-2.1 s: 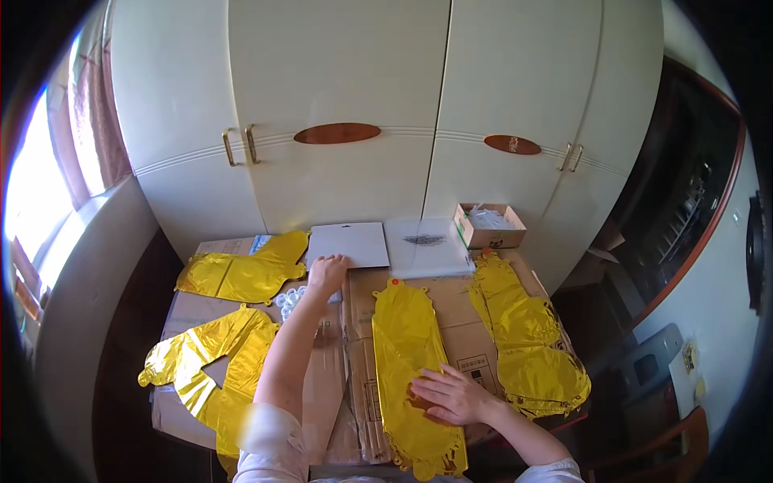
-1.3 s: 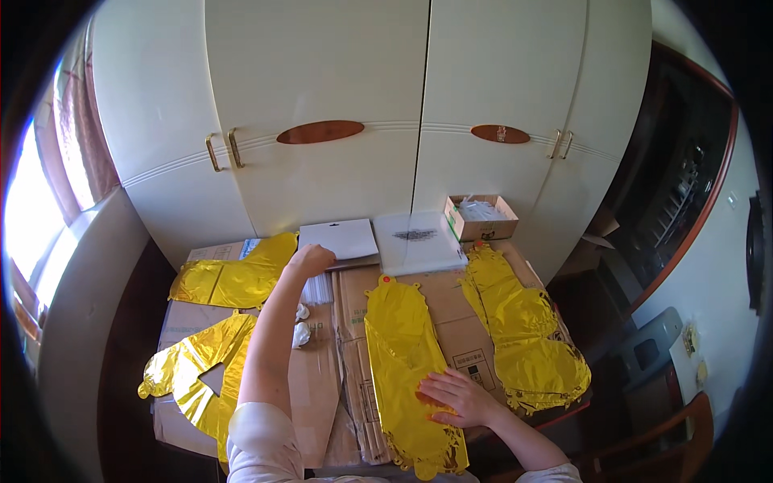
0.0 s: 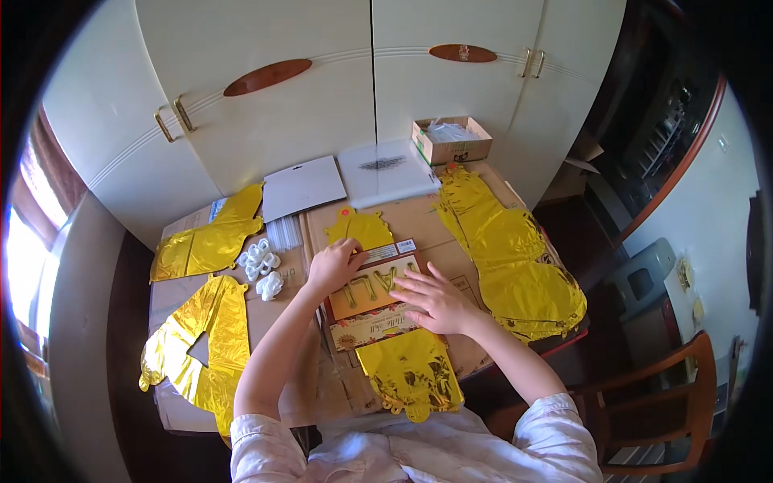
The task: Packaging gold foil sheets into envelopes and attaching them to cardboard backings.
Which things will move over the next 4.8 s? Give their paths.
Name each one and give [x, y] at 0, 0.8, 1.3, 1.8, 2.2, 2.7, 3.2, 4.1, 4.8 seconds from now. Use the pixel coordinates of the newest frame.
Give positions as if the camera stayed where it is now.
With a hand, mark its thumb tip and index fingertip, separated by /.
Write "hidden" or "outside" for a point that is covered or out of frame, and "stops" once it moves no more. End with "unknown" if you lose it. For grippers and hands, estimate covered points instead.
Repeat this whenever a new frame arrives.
gold foil balloon sheets: [399, 353] [399, 353] [399, 353] [400, 349] [396, 346] [385, 300] stops
left hand: [365, 254]/[357, 250] [392, 320]/[396, 283] [394, 327]/[408, 301] [393, 325]/[406, 298] unknown
right hand: [407, 314]/[393, 292] [411, 321]/[398, 302] [471, 391]/[433, 368] [456, 386]/[424, 379] [443, 377]/[427, 372] [395, 270]/[407, 269] [420, 333]/[420, 266] [408, 323]/[405, 262] [407, 319]/[395, 249]

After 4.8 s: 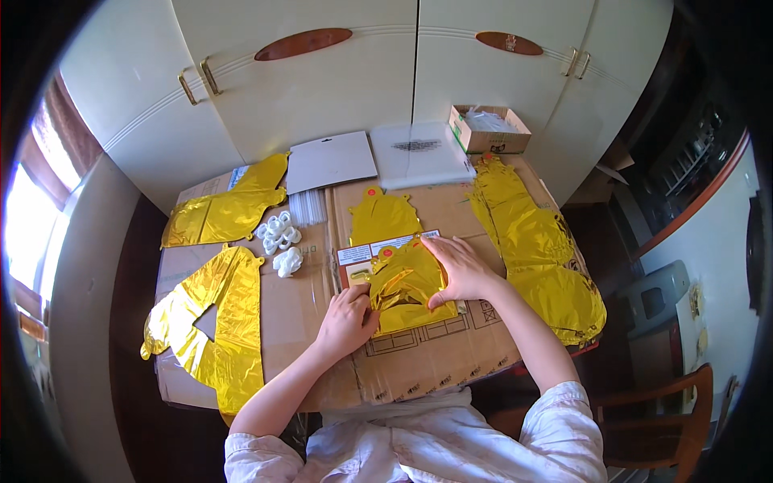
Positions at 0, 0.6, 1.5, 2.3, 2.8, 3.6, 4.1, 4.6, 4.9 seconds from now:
gold foil balloon sheets: [405, 285] [402, 285] [403, 276] [403, 276] [405, 270] [415, 292] [408, 328] [405, 315] [404, 308]
FALL printed cardboard backing: [396, 284] [396, 284] [396, 284] [396, 284] [400, 284] [410, 303] [405, 331] [487, 233] [495, 249]
left hand: [376, 315]/[365, 313] [449, 367]/[438, 319] [446, 365]/[433, 308] [449, 367]/[442, 312] [443, 353]/[450, 307] unknown
right hand: [428, 310]/[423, 236] [430, 309]/[428, 236] [430, 303]/[425, 236] [437, 295]/[424, 238] [434, 243]/[425, 217] [441, 242]/[444, 244] [440, 283]/[440, 281] [537, 216]/[531, 219] [544, 239]/[549, 234]

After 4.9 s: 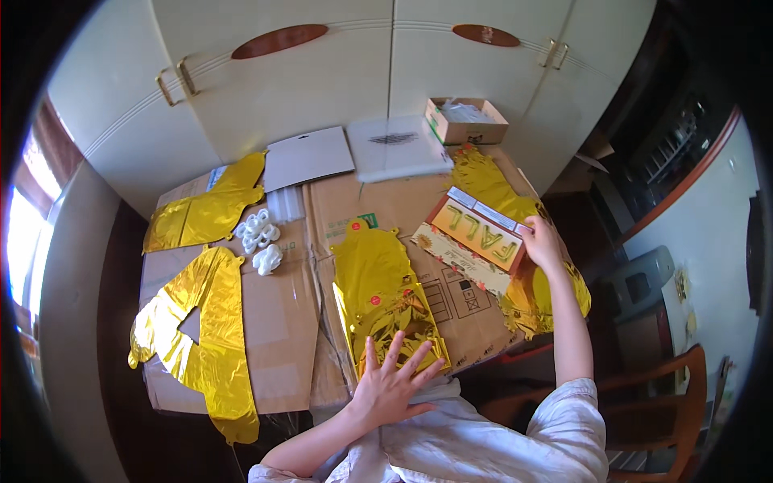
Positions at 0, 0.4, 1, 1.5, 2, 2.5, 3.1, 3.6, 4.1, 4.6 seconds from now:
right hand: [522, 227]/[527, 221] [423, 311]/[426, 296] [408, 304]/[409, 287] [405, 304]/[406, 289] [400, 297]/[405, 285] [433, 342]/[426, 333] [423, 320]/[406, 308] [408, 272]/[407, 266] [405, 280]/[407, 272] [420, 284]/[420, 279]

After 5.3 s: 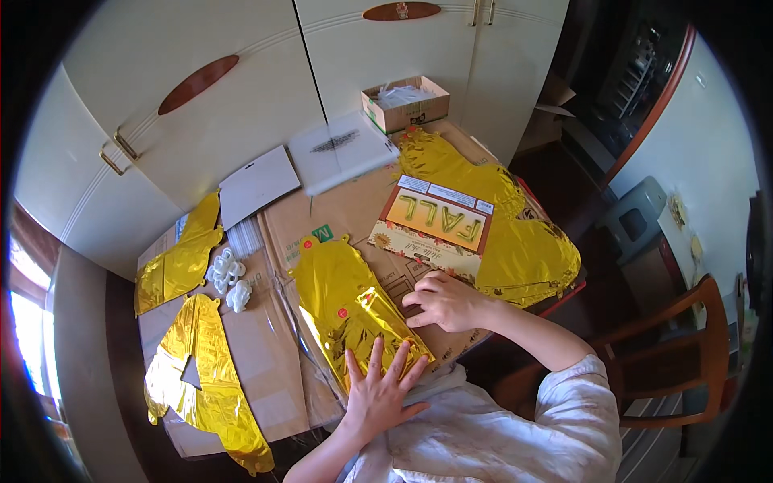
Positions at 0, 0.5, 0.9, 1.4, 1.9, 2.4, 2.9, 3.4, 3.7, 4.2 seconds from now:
gold foil balloon sheets: [353, 312] [352, 309] [350, 309] [351, 311] [352, 314] [303, 333] [296, 337] [297, 331] [301, 333] [297, 323]
right hand: [427, 317]/[407, 326] [416, 308]/[401, 313] [403, 291]/[391, 295] [383, 268]/[366, 270] [402, 292]/[383, 278] [433, 375]/[415, 368] [435, 340]/[420, 323] [441, 270]/[428, 229] [441, 265]/[421, 225] [450, 227]/[451, 174]

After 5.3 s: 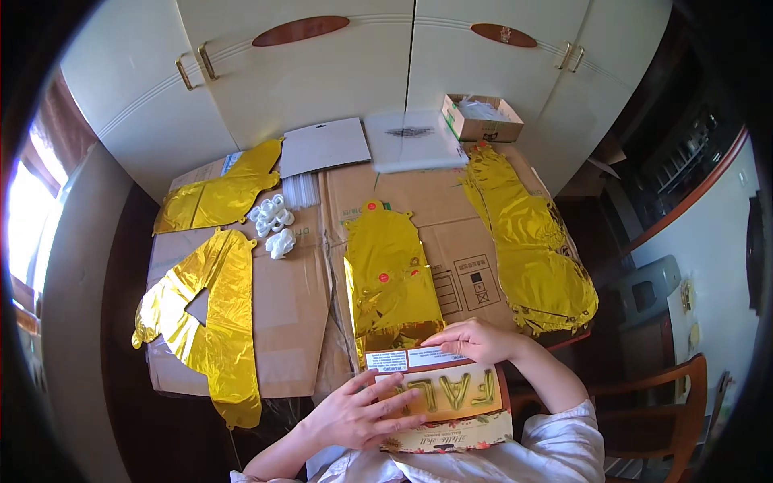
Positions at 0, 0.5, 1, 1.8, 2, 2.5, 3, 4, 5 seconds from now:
gold foil balloon sheets: [390, 284] [390, 284] [390, 284] [390, 284] [390, 284] [390, 284] [390, 284] [390, 284] [380, 257]
FALL printed cardboard backing: [440, 396] [410, 354] [403, 341] [400, 335] [401, 334] [401, 333] [334, 277] [398, 331] [398, 331]
left hand: [388, 433]/[425, 416] [386, 411]/[415, 382] [382, 404]/[405, 370] [402, 390]/[408, 352] [401, 389]/[410, 351] [398, 385]/[411, 350] [309, 345]/[306, 325] [395, 383]/[405, 357] [412, 386]/[424, 337]
right hand: [438, 349]/[421, 343] [415, 313]/[413, 303] [437, 301]/[437, 287] [432, 295]/[430, 283] [432, 294]/[430, 283] [434, 287]/[434, 275] [458, 266]/[455, 252] [431, 273]/[429, 262] [396, 237]/[404, 215]

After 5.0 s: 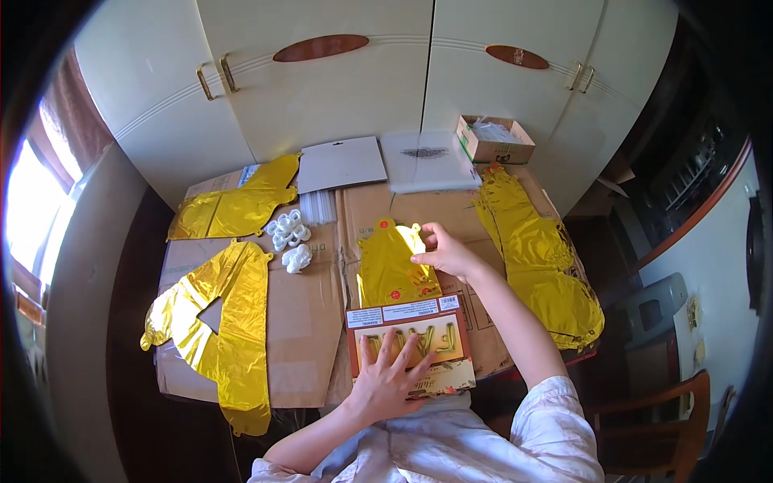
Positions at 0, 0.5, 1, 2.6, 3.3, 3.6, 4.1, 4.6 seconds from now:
gold foil balloon sheets: [399, 278] [405, 287] [402, 333] [422, 349] [411, 339] [411, 341] [412, 350] [418, 351]
left hand: [421, 401]/[434, 354] [418, 399]/[436, 354] [421, 401]/[430, 360] [424, 332]/[430, 296] [394, 349]/[381, 297] [391, 319]/[392, 280] [423, 326]/[442, 299] [425, 329]/[446, 303]
right hand: [411, 256]/[418, 235] [441, 283]/[433, 275] [446, 332]/[432, 327] [443, 318]/[438, 300] [440, 320]/[438, 301] [440, 319]/[439, 299] [441, 372]/[442, 348] [442, 399]/[442, 393]

